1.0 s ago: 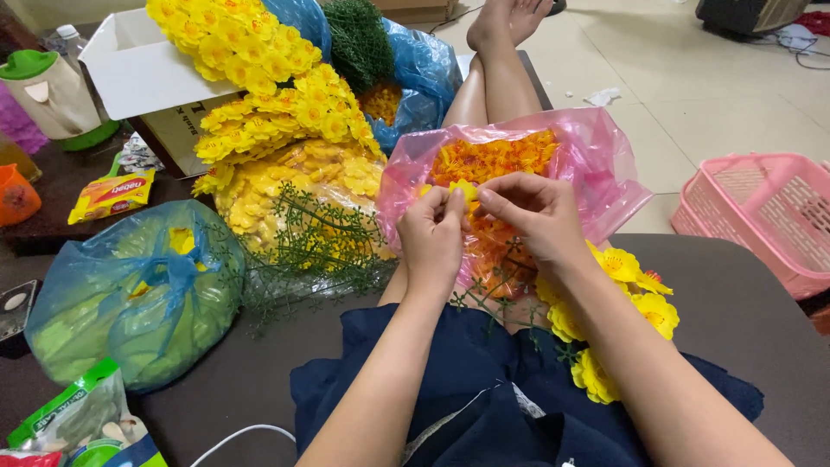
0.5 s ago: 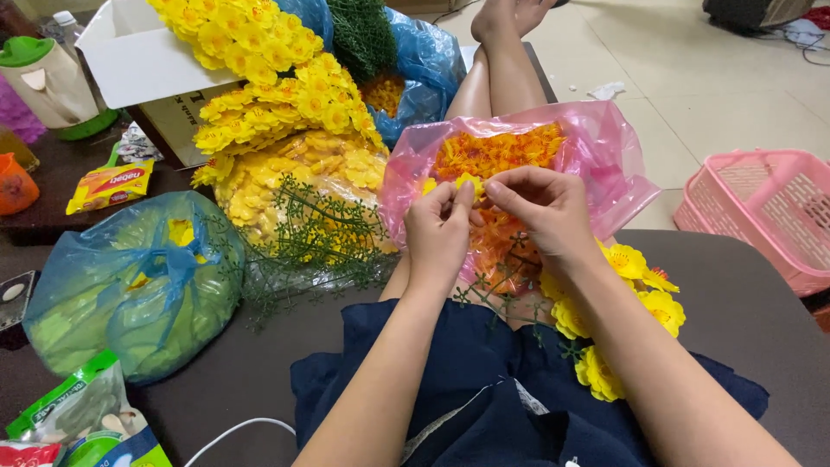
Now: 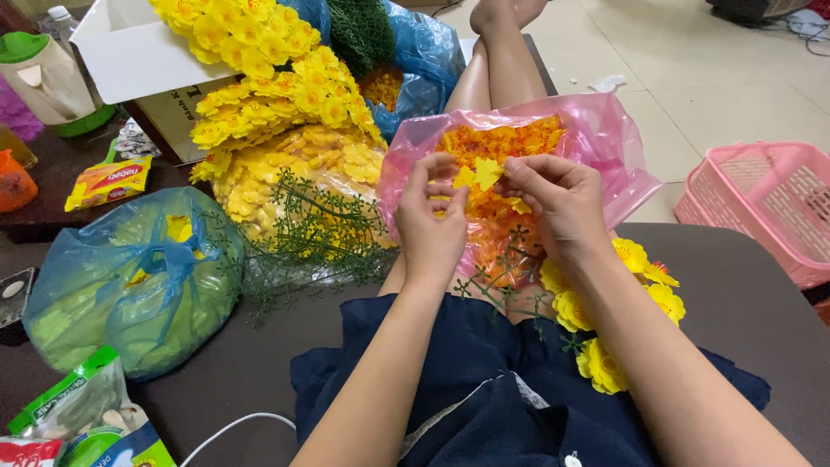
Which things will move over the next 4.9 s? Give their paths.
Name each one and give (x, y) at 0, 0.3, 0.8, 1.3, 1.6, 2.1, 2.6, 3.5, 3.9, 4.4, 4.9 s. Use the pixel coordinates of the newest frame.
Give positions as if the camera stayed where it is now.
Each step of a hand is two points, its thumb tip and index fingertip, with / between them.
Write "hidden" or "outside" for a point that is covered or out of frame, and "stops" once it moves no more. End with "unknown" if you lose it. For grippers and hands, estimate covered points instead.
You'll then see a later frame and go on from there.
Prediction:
small yellow fabric flower petals: (480, 174) (473, 174) (458, 174) (468, 180) (467, 184) (463, 177) (464, 179) (463, 181) (461, 181) (463, 181) (467, 186)
left hand: (462, 189)/(453, 160) (472, 177)/(468, 169) (444, 183)/(433, 153) (467, 177)/(462, 168) (463, 181)/(460, 170) (451, 180)/(453, 156) (465, 207)/(458, 164) (479, 189)/(465, 187) (468, 185)/(465, 175) (476, 191)/(468, 184) (453, 183)/(463, 172)
right hand: (508, 160)/(510, 163) (504, 159)/(504, 165) (502, 163)/(503, 162) (485, 181)/(489, 164) (475, 185)/(484, 171) (473, 183)/(482, 172) (487, 169)/(496, 168) stops

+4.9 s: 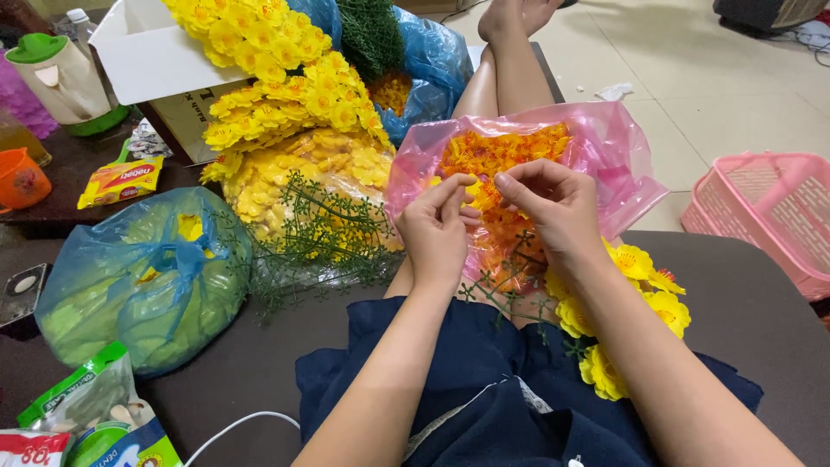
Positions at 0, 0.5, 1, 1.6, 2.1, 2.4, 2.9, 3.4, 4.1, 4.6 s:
right hand: (494, 176)/(503, 178) (495, 176)/(503, 176) (494, 176)/(503, 178) (492, 177)/(499, 174) (476, 194)/(482, 182) (470, 197)/(477, 183) (474, 190)/(479, 189) (477, 188)/(485, 182) (479, 186)/(487, 190) (479, 191)/(491, 177)

